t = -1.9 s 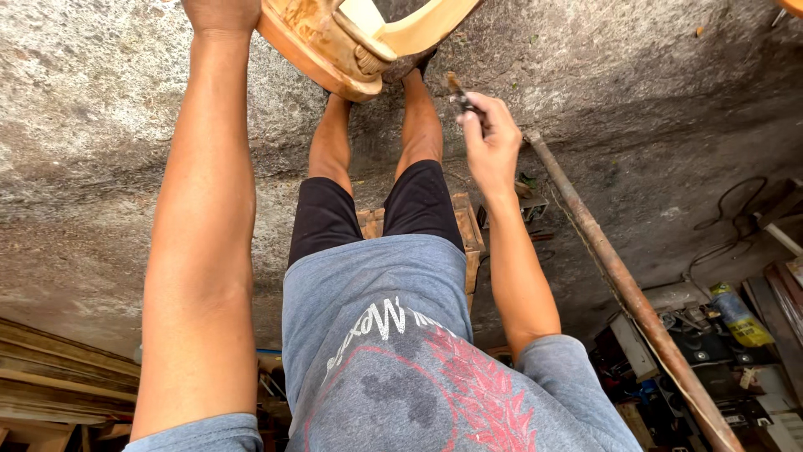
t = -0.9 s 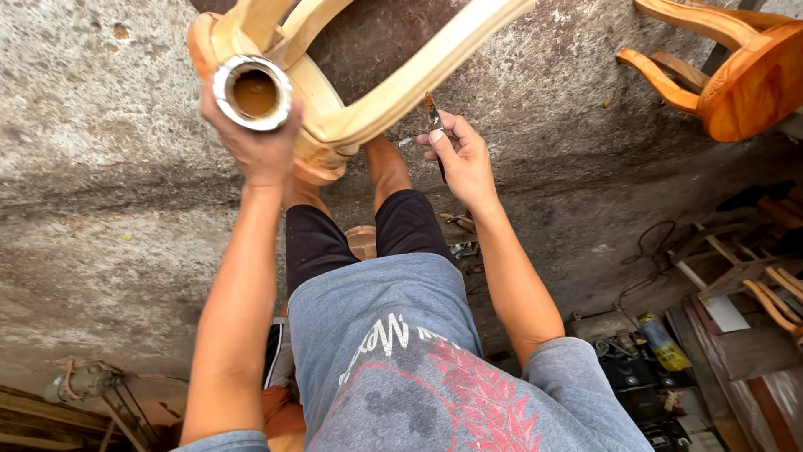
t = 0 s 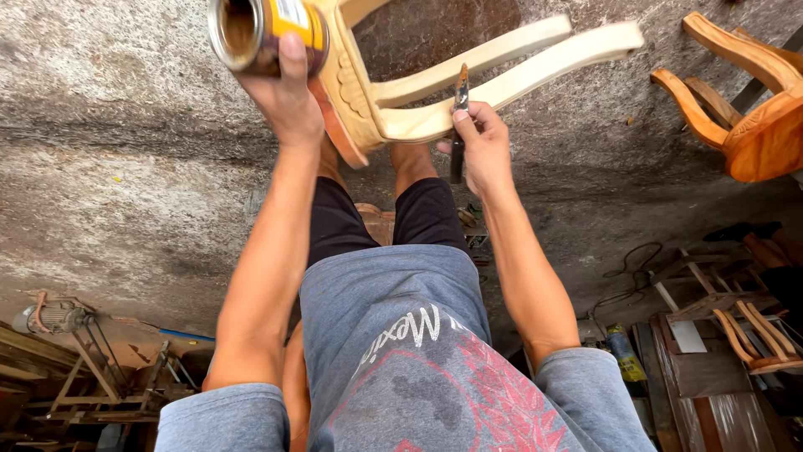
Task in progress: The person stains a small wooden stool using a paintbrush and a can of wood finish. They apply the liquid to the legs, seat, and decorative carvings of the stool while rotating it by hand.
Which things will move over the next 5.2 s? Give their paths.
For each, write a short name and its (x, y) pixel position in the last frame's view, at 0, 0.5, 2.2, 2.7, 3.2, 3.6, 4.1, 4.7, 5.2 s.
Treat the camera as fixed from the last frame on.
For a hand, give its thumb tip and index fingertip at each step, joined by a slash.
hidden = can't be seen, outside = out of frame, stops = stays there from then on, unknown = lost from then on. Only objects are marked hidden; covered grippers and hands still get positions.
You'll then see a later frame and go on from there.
small pale wooden stool with carved apron: (408, 82) (401, 68) hidden hidden (438, 51) (433, 49) (423, 44) stops
black-handled paintbrush: (459, 116) (445, 86) (476, 83) (486, 91) (495, 99) hidden hidden hidden (497, 113)
open can of wood finish: (267, 34) (289, 6) hidden hidden (428, 3) outside outside outside outside
left hand: (292, 47)/(252, 18) (340, 10)/outside unknown
right hand: (457, 113)/(450, 111) (442, 86)/(438, 85) (486, 98)/(483, 82) unknown

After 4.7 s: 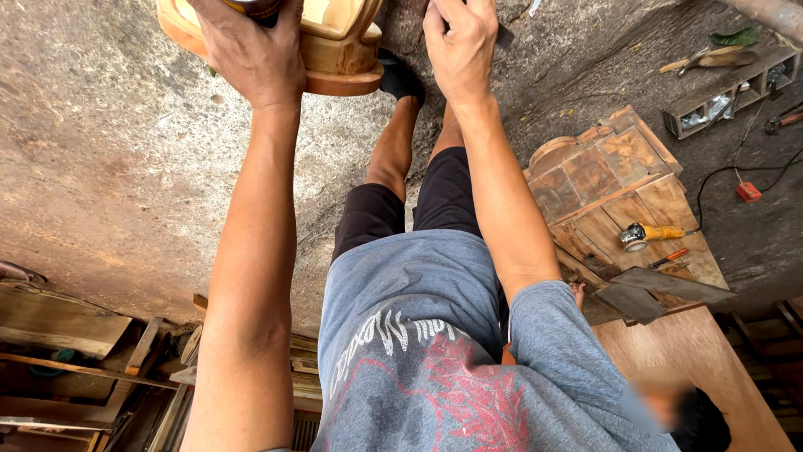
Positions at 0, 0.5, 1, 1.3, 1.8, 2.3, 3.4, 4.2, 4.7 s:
small pale wooden stool with carved apron: (320, 38) (317, 37) (320, 37) (318, 39) (321, 22) (319, 4) outside outside outside
black-handled paintbrush: hidden (435, 7) (425, 4) (419, 2) outside outside outside outside outside
open can of wood finish: (255, 6) (254, 8) (257, 9) (259, 12) outside outside outside stops
right hand: (434, 3)/(432, 1) (427, 19)/outside outside/(439, 21) outside/(425, 2) outside outside outside outside outside

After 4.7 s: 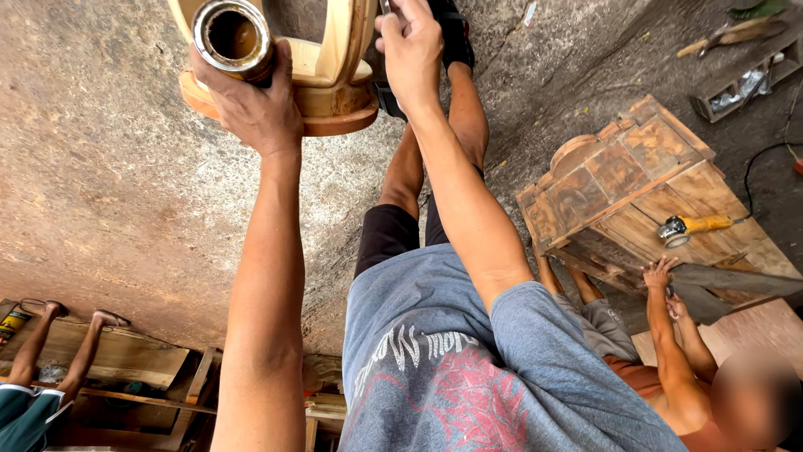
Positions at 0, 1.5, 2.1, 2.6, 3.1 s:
small pale wooden stool with carved apron: (304, 65) (182, 132) (256, 174) (255, 202) (254, 227)
black-handled paintbrush: (388, 10) (308, 147) (347, 93) (303, 160) (292, 170)
open can of wood finish: (235, 40) (182, 141) (235, 183) (248, 232) (259, 270)
left hand: (287, 44)/(190, 40) (221, 129)/(141, 151) (263, 180)/(199, 195) unknown
right hand: (386, 22)/outside (300, 146)/(299, 125) (355, 107)/(347, 89) (310, 163)/(294, 153) (301, 178)/(282, 161)

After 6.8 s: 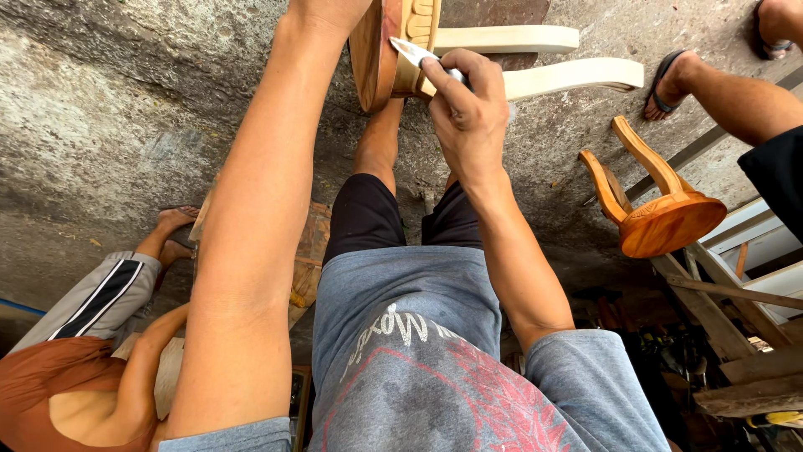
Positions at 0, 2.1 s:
right hand: (441, 87)/(429, 54) (434, 104)/(436, 62)

